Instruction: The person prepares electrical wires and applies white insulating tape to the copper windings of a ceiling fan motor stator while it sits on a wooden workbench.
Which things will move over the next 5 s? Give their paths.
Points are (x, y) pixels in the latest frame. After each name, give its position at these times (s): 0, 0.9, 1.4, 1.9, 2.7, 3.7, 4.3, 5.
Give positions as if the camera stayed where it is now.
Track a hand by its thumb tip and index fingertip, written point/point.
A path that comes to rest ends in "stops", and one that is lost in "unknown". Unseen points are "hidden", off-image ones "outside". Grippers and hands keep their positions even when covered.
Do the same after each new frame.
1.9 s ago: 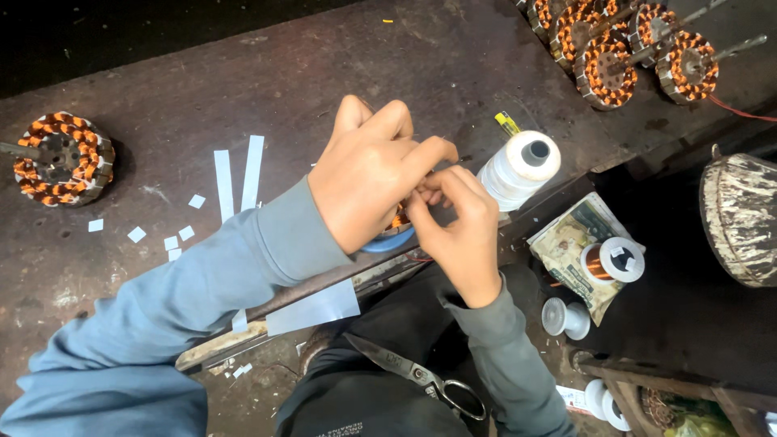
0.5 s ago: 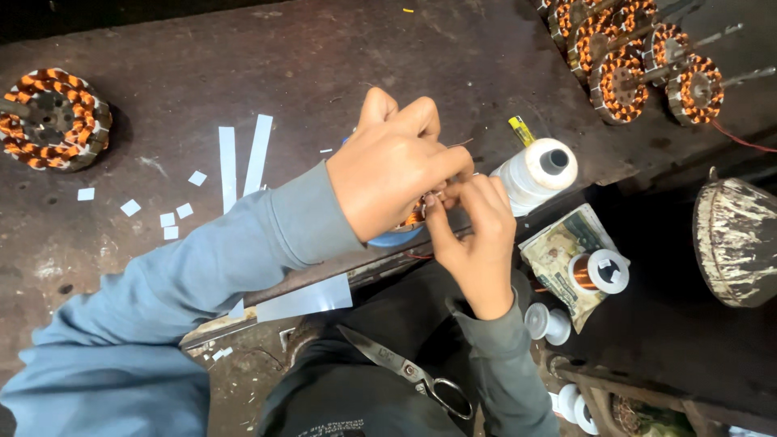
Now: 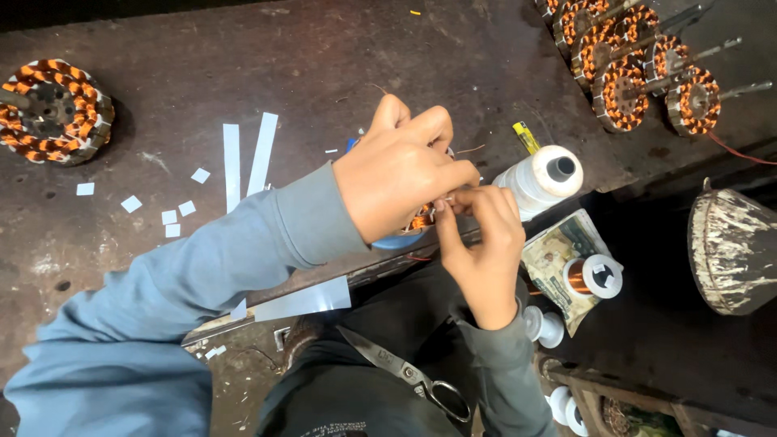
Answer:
copper-wound fan stator with shaft: (401, 180) (401, 180) (401, 180) (401, 180) (401, 180) (401, 180) (386, 172) (384, 176)
thin copper lead wire with white sleeve: (449, 199) (454, 197) (450, 193) (443, 198) (465, 190) (472, 192) (437, 169) (443, 182)
left hand: (444, 203)/(461, 188) (444, 202)/(456, 193) (444, 201)/(436, 186) (449, 200)/(442, 189) (467, 193)/(459, 178) (431, 208)/(439, 181) (420, 235)/(412, 195) (417, 246)/(406, 197)
right hand: (440, 205)/(452, 204) (446, 200)/(457, 199) (441, 201)/(454, 204) (437, 204)/(449, 196) (457, 196)/(469, 194) (468, 198)/(470, 195) (436, 173)/(442, 169) (440, 186)/(446, 183)

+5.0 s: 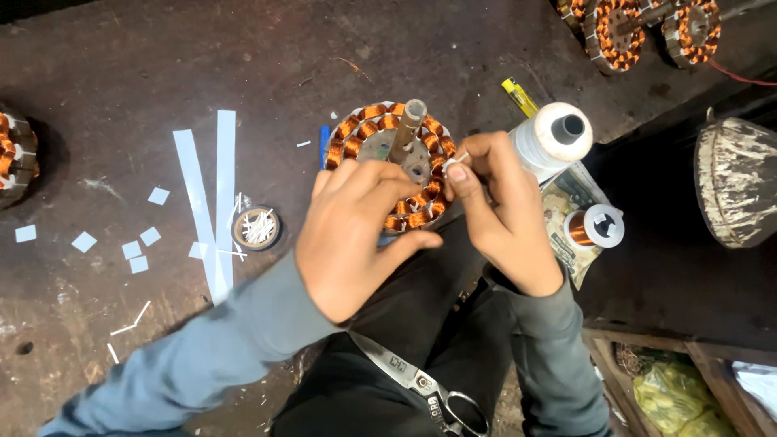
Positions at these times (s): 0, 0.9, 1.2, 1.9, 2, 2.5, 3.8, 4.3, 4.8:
copper-wound fan stator with shaft: (391, 165) (395, 176) (395, 176) (395, 176) (395, 176) (395, 176) (417, 166) (422, 176) (432, 172)
thin copper lead wire with white sleeve: (455, 161) hidden hidden hidden hidden (457, 188) (445, 181) (442, 193) (441, 167)
left hand: (436, 242)/(420, 189) (493, 156)/(488, 145) (487, 169)/(487, 144) (484, 172)/(472, 155) (473, 177)/(465, 159) (427, 191)/(446, 167) (435, 184)/(434, 168) (436, 184)/(438, 170) (427, 179)/(443, 165)
right hand: (452, 166)/(459, 162) (456, 184)/(468, 166) (455, 191)/(469, 174) (453, 199)/(466, 184) (454, 203)/(469, 188) (448, 200)/(464, 196) (462, 176)/(472, 179) (459, 178)/(476, 181) (452, 163)/(478, 145)

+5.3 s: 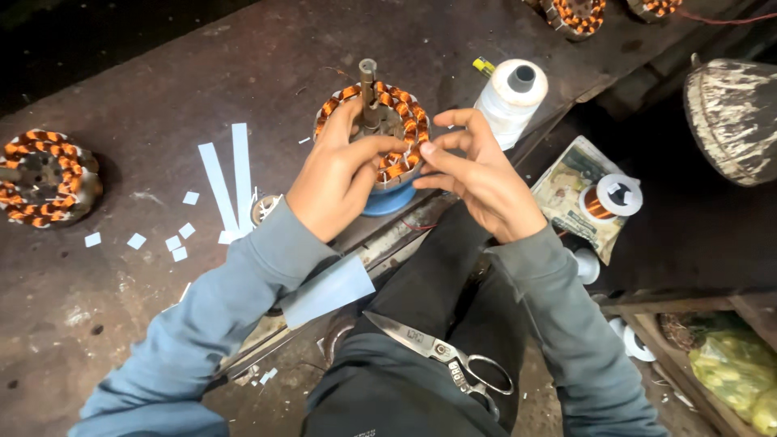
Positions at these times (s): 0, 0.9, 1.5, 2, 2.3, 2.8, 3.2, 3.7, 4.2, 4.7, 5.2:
copper-wound fan stator with shaft: (371, 134) (379, 130) (379, 129) (383, 125) (379, 121) (381, 123) stops
thin copper lead wire with white sleeve: (410, 148) (415, 136) (415, 136) (413, 133) (413, 138) (415, 133) (417, 144) (422, 124) (412, 142) (412, 153) (412, 138)
left hand: (369, 164)/(401, 142) (394, 138)/(400, 122) (403, 136)/(387, 112) (392, 123)/(388, 115) (390, 122)/(384, 116) (391, 121)/(382, 115) (392, 126)/(384, 117) (389, 132)/(383, 120) (388, 133)/(382, 121) (388, 134)/(381, 123) (396, 147)/(388, 130)
right hand: (429, 149)/(434, 120) (429, 148)/(433, 123) (423, 148)/(440, 109) (421, 134)/(430, 106) (424, 133)/(436, 110) (421, 136)/(446, 116) (423, 144)/(443, 114) (440, 114)/(435, 96) (437, 131)/(418, 118) (441, 131)/(433, 121) (439, 131)/(426, 121)

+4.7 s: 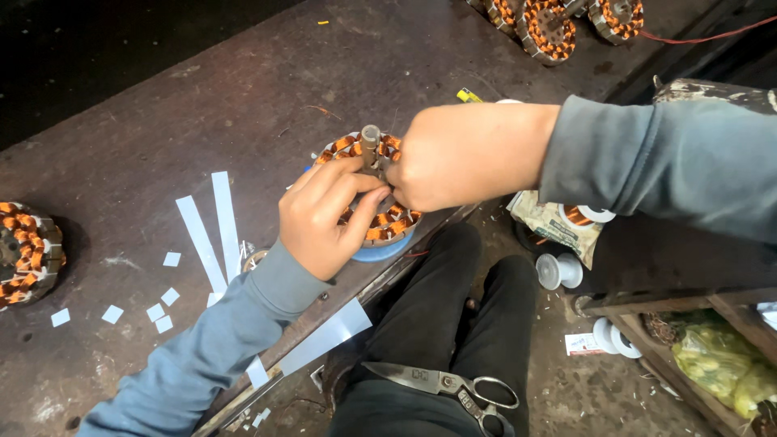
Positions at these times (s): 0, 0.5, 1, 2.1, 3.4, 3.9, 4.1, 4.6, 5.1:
copper-wound fan stator with shaft: (368, 187) (374, 186) (362, 187) (365, 208) stops
thin copper lead wire with white sleeve: (408, 209) (407, 196) (406, 207) (411, 267) (399, 257) (404, 278) (407, 279) (405, 265) (388, 262)
left hand: (381, 192)/(373, 182) (391, 206)/(382, 189) (388, 249)/(378, 216) (382, 282)/(393, 282) (403, 278)/(405, 262) (410, 314)/(414, 291) (390, 304)/(394, 285) (393, 270)/(407, 261) (382, 284)/(377, 269)
right hand: (436, 185)/(427, 175) (435, 187)/(421, 178) (411, 207)/(412, 197) (430, 312)/(425, 309) (400, 294)/(395, 287) (407, 257)/(403, 259) (410, 256)/(406, 261) (416, 266)/(417, 267) (394, 257)/(397, 242)

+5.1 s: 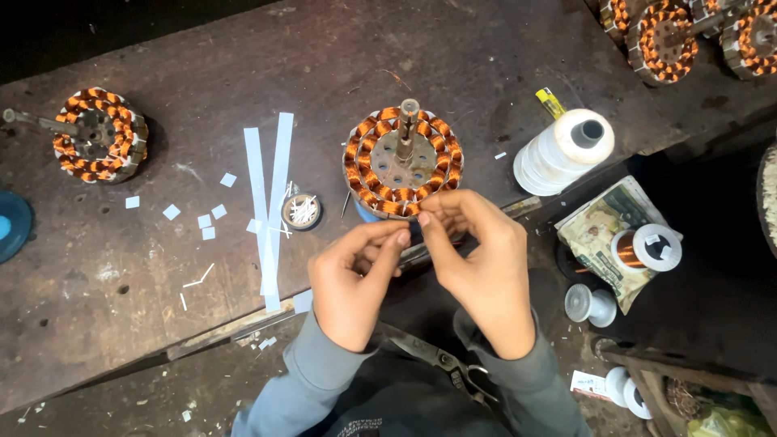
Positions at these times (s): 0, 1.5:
left hand: (402, 242)/(401, 227) (418, 239)/(417, 224)
right hand: (419, 217)/(427, 204) (430, 220)/(450, 207)

